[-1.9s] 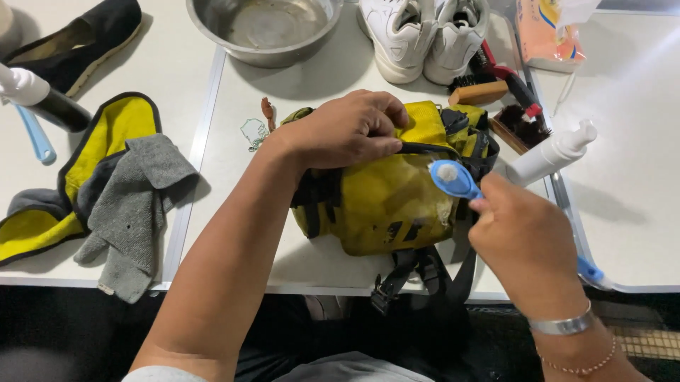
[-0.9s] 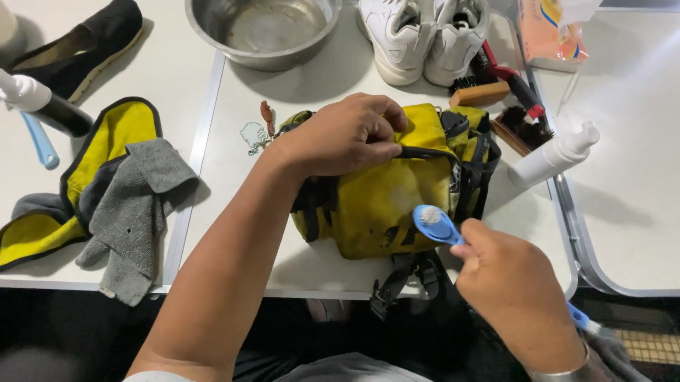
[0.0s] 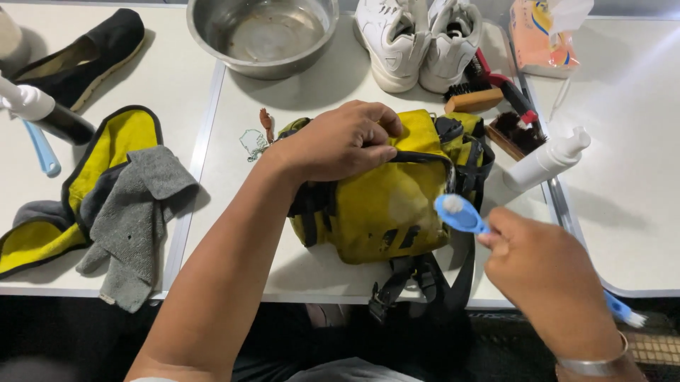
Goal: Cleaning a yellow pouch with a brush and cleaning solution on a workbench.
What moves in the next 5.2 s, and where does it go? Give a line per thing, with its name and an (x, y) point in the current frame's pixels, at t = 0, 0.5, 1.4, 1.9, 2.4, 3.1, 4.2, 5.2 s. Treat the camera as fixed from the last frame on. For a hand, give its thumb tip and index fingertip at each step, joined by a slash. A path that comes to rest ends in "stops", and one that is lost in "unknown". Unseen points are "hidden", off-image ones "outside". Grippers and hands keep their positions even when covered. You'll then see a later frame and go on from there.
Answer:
blue long-handled scrub brush: (533, 260) (492, 228) (486, 223) (489, 248) (489, 276) (447, 214) (506, 232) (489, 237)
right hand: (497, 240)/(496, 254) (445, 206)/(461, 218) (479, 215)/(471, 224) (465, 239)/(463, 252) (458, 272)/(461, 276) (401, 196)/(412, 208) (459, 206)/(473, 213) (440, 218)/(455, 228)

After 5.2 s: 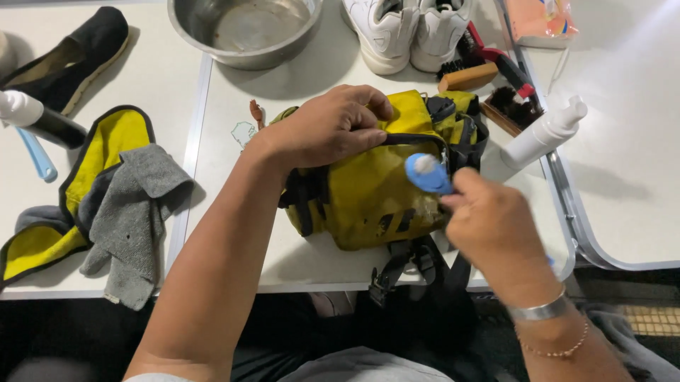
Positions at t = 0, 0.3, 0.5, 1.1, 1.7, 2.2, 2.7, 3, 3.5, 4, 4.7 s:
blue long-handled scrub brush: (482, 214) (503, 219) (424, 207) (456, 209) (564, 199) stops
smooth gray cleaning cloth: (627, 346) (627, 346) (627, 346) (627, 346) (627, 346) (627, 346) (436, 192) (448, 221) (410, 218) (416, 217) (420, 214)
left hand: (383, 135)/(371, 153) (385, 134)/(369, 155) (385, 135)/(370, 152) (382, 135)/(366, 154) (381, 136)/(369, 153) (384, 136)/(363, 154) (385, 138)/(377, 149) (385, 135)/(359, 149) (384, 133)/(388, 139) (386, 133)/(378, 150) (381, 130)/(384, 143)
right hand: (436, 200)/(452, 208) (462, 197)/(474, 205) (382, 192)/(390, 205) (413, 200)/(423, 206) (549, 200)/(555, 186) (614, 355)/(646, 327) (400, 184)/(418, 130) (421, 248)/(411, 197) (344, 242)/(319, 190) (359, 234)/(342, 172) (353, 233)/(343, 172)

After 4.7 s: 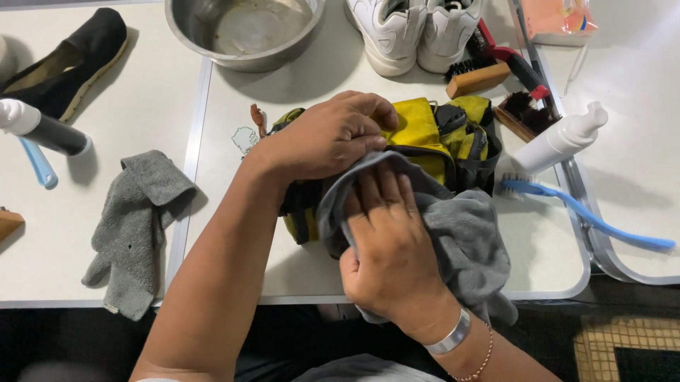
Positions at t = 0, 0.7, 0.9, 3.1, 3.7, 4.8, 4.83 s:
blue long-handled scrub brush: (580, 208) (580, 208) (580, 208) (580, 208) (579, 264) (538, 285) (535, 285)
smooth gray cleaning cloth: (425, 231) (517, 236) (440, 218) outside stops
left hand: (384, 140)/(387, 152) (386, 144)/(380, 159) (388, 145)/(383, 157) (397, 144)/(401, 152) (444, 151)/(423, 159) (313, 246)/(315, 266) (322, 248)/(325, 262)
right hand: (356, 247)/(345, 184) (510, 250)/(533, 222) (399, 249)/(401, 183) (644, 251)/(655, 221) (601, 217)/(598, 205) (543, 258)/(528, 237) (544, 254)/(527, 237)

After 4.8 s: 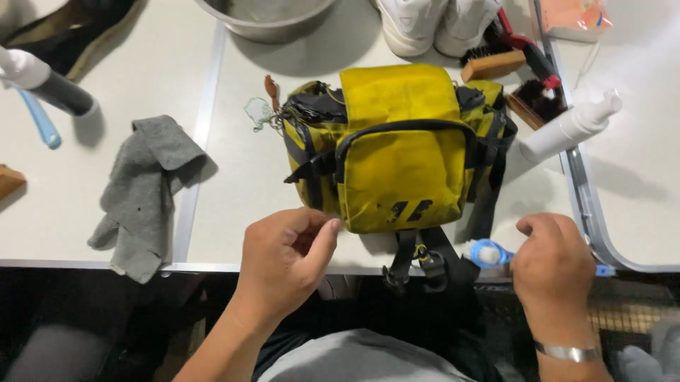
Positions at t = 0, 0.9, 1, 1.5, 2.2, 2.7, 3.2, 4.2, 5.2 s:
blue long-handled scrub brush: (538, 262) (574, 235) (569, 227) (550, 191) (478, 186) (523, 184) (546, 186) (559, 207) (569, 211)
left hand: (336, 216)/(336, 231) (353, 209)/(354, 221) (353, 209)/(351, 222) (385, 211)/(384, 201) (427, 217)/(418, 190) (426, 224)/(407, 188) (423, 216)/(411, 184) (422, 215)/(405, 181) (419, 216)/(402, 191)
right hand: (543, 238)/(528, 221) (567, 224)/(551, 221) (568, 207)/(544, 209) (534, 190)/(535, 179) (418, 179)/(435, 183) (477, 168)/(478, 172) (503, 163)/(492, 171) (500, 183)/(488, 195) (515, 193)/(510, 194)

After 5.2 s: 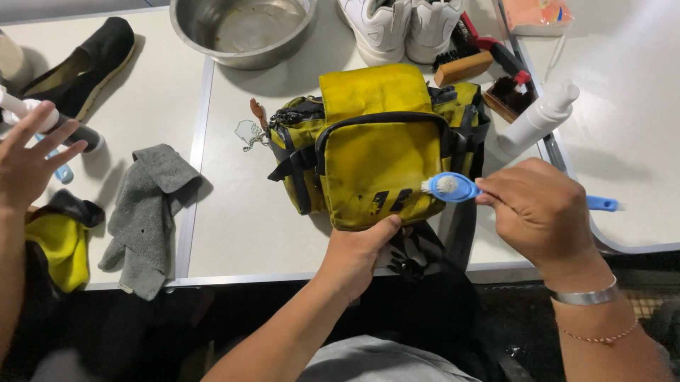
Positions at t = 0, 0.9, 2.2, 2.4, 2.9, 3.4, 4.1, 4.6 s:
blue long-handled scrub brush: (523, 195) (508, 215) (524, 190) (527, 194) (527, 194) (520, 197) (504, 207) (502, 208)
left hand: (396, 214)/(382, 193) (392, 214)/(381, 196) (414, 221)/(405, 209) (422, 222)/(404, 214) (424, 217)/(411, 220) (413, 218)/(405, 224) (414, 223)/(406, 229) (414, 222)/(408, 230)
right hand: (483, 185)/(478, 186) (481, 209)/(467, 210) (482, 175)/(495, 208) (491, 177)/(497, 206) (487, 181)/(497, 213) (477, 189)/(494, 215) (461, 200)/(476, 227) (462, 203)/(477, 227)

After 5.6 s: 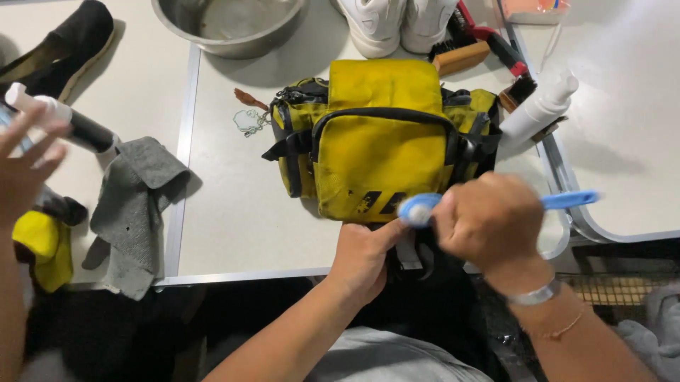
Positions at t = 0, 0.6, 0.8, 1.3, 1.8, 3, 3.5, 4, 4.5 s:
blue long-handled scrub brush: (499, 204) (501, 184) (492, 156) (489, 150) (488, 154) (422, 155) (484, 111) (500, 198) (457, 210)
left hand: (415, 218)/(402, 218) (389, 218)/(382, 244) (390, 209)/(410, 204) (389, 212)/(423, 219) (390, 211)/(422, 219) (388, 224)/(386, 238) (393, 220)/(387, 236) (350, 221)/(345, 209) (337, 211)/(347, 205)
right hand: (455, 192)/(469, 222) (464, 163)/(482, 204) (433, 138)/(453, 173) (429, 131)/(450, 164) (427, 133)/(448, 166) (347, 171)/(381, 196) (441, 80)/(467, 127) (464, 191)/(475, 174) (425, 215)/(426, 192)

